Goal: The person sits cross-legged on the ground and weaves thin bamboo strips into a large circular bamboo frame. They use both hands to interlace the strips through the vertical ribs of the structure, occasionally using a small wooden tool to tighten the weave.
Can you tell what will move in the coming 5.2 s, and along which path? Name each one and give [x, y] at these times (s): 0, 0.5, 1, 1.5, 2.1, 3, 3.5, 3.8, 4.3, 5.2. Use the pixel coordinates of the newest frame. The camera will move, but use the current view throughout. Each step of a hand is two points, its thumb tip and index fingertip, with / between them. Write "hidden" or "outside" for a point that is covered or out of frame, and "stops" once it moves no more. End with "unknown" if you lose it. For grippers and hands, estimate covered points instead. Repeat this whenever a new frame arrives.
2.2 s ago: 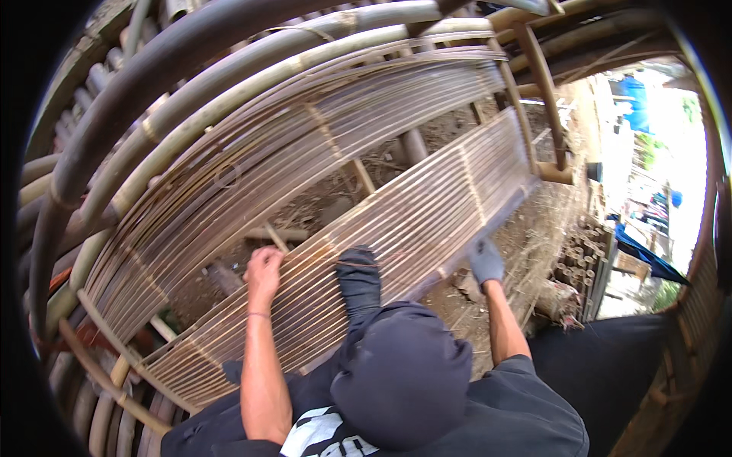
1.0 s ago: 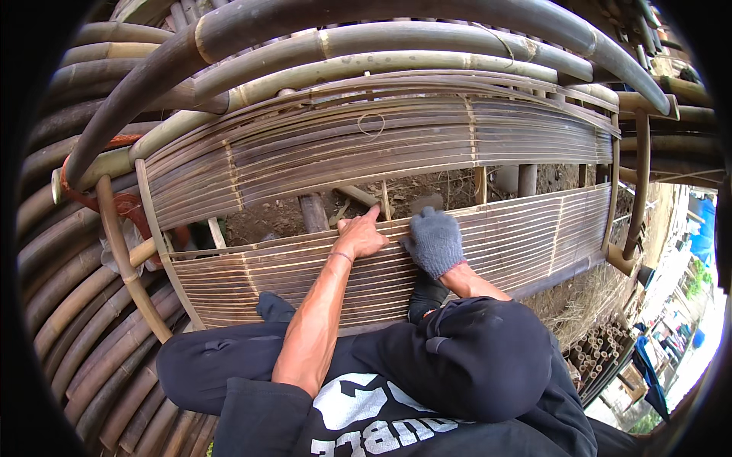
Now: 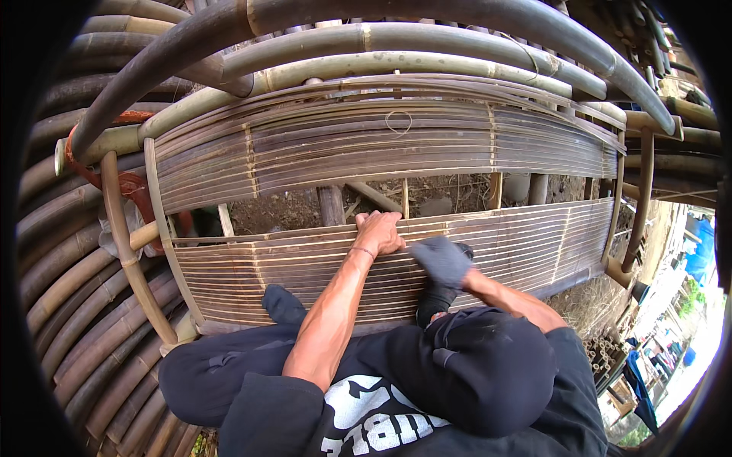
long thin bamboo slat: [412, 221] [364, 216] [364, 216] [364, 216] [346, 215] [335, 218] [319, 230] stops
thin orange binding cord: hidden hidden hidden hidden hidden hidden [231, 288] [247, 195] [252, 229] [248, 282]
left hand: [404, 242]/[396, 224] [310, 231]/[303, 220] [246, 262]/[241, 263] [216, 256]/[211, 241] [206, 223]/[208, 230] [208, 231]/[209, 232] [247, 319]/[268, 303] [200, 217]/[199, 208] [234, 231]/[235, 225] [218, 288]/[220, 282]
right hand: [416, 247]/[423, 256] [527, 220]/[517, 225] [488, 253]/[495, 240] [355, 233]/[367, 231] [411, 232]/[403, 213] [272, 215]/[279, 208] [187, 237]/[196, 242] [380, 111]/[382, 116] [259, 227]/[265, 225] [276, 297]/[283, 291]

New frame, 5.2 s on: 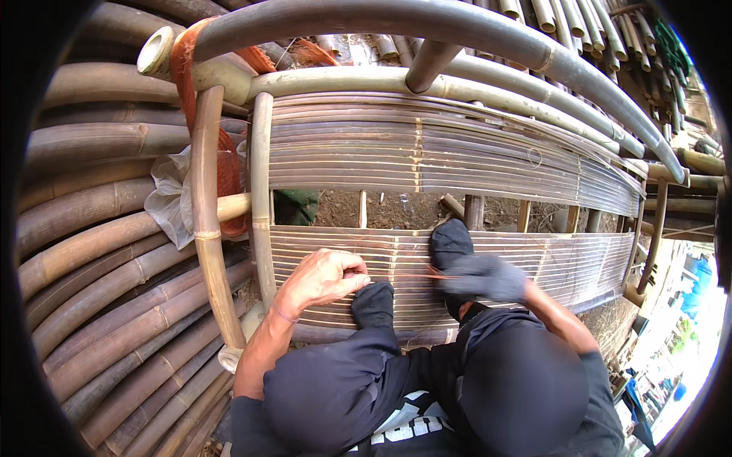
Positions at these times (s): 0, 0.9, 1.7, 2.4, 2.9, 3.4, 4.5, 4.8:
long thin bamboo slat: hidden hidden hidden hidden hidden hidden [509, 219] [474, 225]
thin orange binding cord: [412, 274] [445, 264] [382, 260] [420, 278] [363, 212] [358, 247] hidden hidden
left hand: [363, 280]/[361, 275] [358, 181]/[361, 195] [355, 239]/[357, 218] [402, 307]/[393, 307] [345, 224]/[338, 215] [348, 222]/[340, 230] [318, 200]/[316, 190] [350, 219]/[344, 220]
right hand: [453, 287]/[450, 284] [489, 256]/[483, 222] [403, 284]/[405, 285] [493, 202]/[506, 199] [400, 187]/[385, 195] [361, 256]/[375, 270] [486, 217]/[489, 218] [517, 213]/[513, 225]

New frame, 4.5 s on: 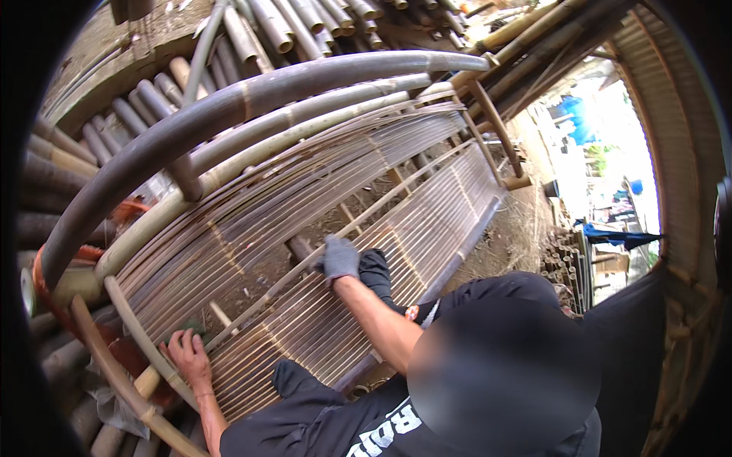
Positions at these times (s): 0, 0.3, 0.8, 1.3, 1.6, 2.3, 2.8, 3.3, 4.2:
long thin bamboo slat: [334, 241] [308, 271] [311, 272] [311, 272] [311, 272] [311, 272] [311, 272] [302, 278] [300, 277]
thin orange binding cord: hidden hidden [281, 269] [233, 319] [230, 330] [328, 311] [315, 302] [245, 329] [254, 343]
left hand: [194, 338]/[188, 331] [226, 335]/[225, 338] [242, 314]/[240, 308] [223, 328]/[225, 329] [219, 336]/[217, 336] [207, 333]/[204, 326] [234, 338]/[232, 341] [231, 337]/[225, 332] [237, 338]/[230, 332]
right hand: [323, 251]/[327, 248] [338, 230]/[345, 241] [382, 154]/[380, 154] [240, 318]/[243, 316] [238, 322]/[231, 312] [511, 257]/[517, 254] [377, 271]/[357, 249] [249, 325]/[251, 316] [258, 343]/[275, 352]

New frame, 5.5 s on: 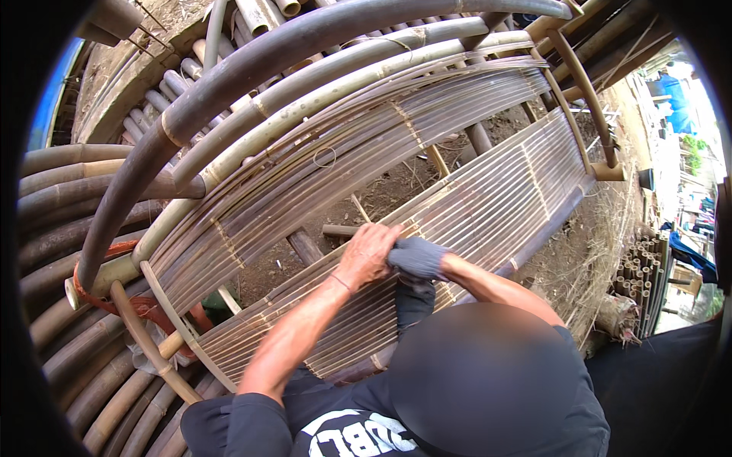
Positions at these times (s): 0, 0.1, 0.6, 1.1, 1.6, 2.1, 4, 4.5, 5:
thin orange binding cord: [396, 242] [401, 233] [363, 223] [392, 209] [367, 232] [480, 277] [378, 256] [447, 239] hidden
left hand: [387, 256]/[399, 230] [375, 231]/[376, 216] [346, 236]/[352, 236] [345, 239]/[350, 226] [364, 230]/[366, 233] [361, 231]/[355, 233] [373, 243]/[372, 242] [361, 238]/[352, 227] [406, 212]/[386, 192]
right hand: [382, 262]/[382, 253] [431, 245]/[425, 241] [372, 220]/[348, 190] [428, 172]/[430, 174] [373, 231]/[368, 220] [618, 311]/[617, 318] [395, 264]/[406, 270] [542, 249]/[535, 249] [502, 236]/[507, 223]

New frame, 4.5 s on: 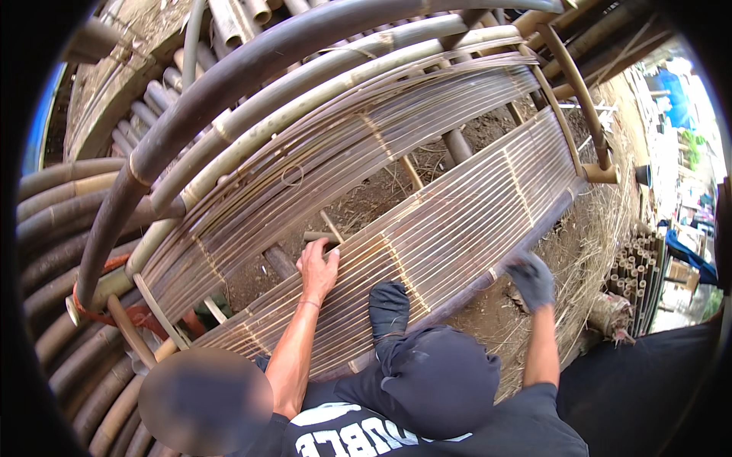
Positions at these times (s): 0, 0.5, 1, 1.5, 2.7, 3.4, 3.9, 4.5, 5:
thin orange binding cord: hidden [439, 201] hidden hidden [404, 193] [509, 246] [460, 213] [421, 210] [425, 209]
left hand: [335, 250]/[327, 239] [379, 224]/[359, 204] [358, 231]/[345, 221] [430, 216]/[441, 205] [403, 194]/[400, 197] [400, 187]/[393, 185] [410, 198]/[404, 201] stops
right hand: [521, 260]/[515, 260] [480, 246]/[486, 232] [476, 312]/[478, 312] [517, 295]/[525, 282] [417, 184]/[414, 178] [623, 321]/[623, 316] [509, 242]/[516, 230] [433, 208]/[435, 212] [436, 208]/[442, 216]

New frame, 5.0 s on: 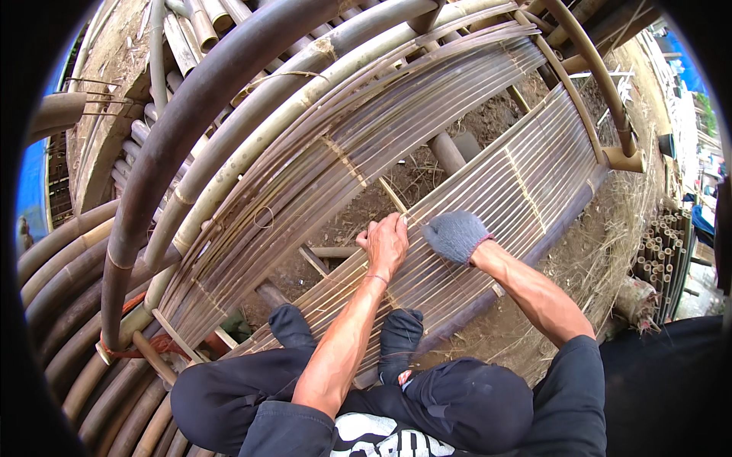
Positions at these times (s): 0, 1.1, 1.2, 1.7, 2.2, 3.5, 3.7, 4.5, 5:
thin orange binding cord: [416, 227] [420, 283] [420, 287] [417, 277] [465, 271] hidden hidden hidden hidden
thin orange binding cord: hidden hidden hidden hidden hidden [622, 156] [555, 90] [552, 121] [592, 167]
left hand: [402, 220]/[400, 220] [411, 203]/[406, 200] [404, 211]/[400, 205] [389, 223]/[398, 205] [380, 227]/[372, 222] [594, 145]/[595, 130] [510, 103]/[506, 108] [524, 103]/[524, 107] [509, 124]/[502, 128]
right hand: [425, 230]/[434, 236] [471, 354]/[467, 354] [471, 363]/[468, 364] [479, 361]/[480, 363] [534, 329]/[537, 330] [637, 163]/[633, 162] [601, 81]/[599, 83] [581, 138]/[573, 135] [674, 238]/[676, 234]

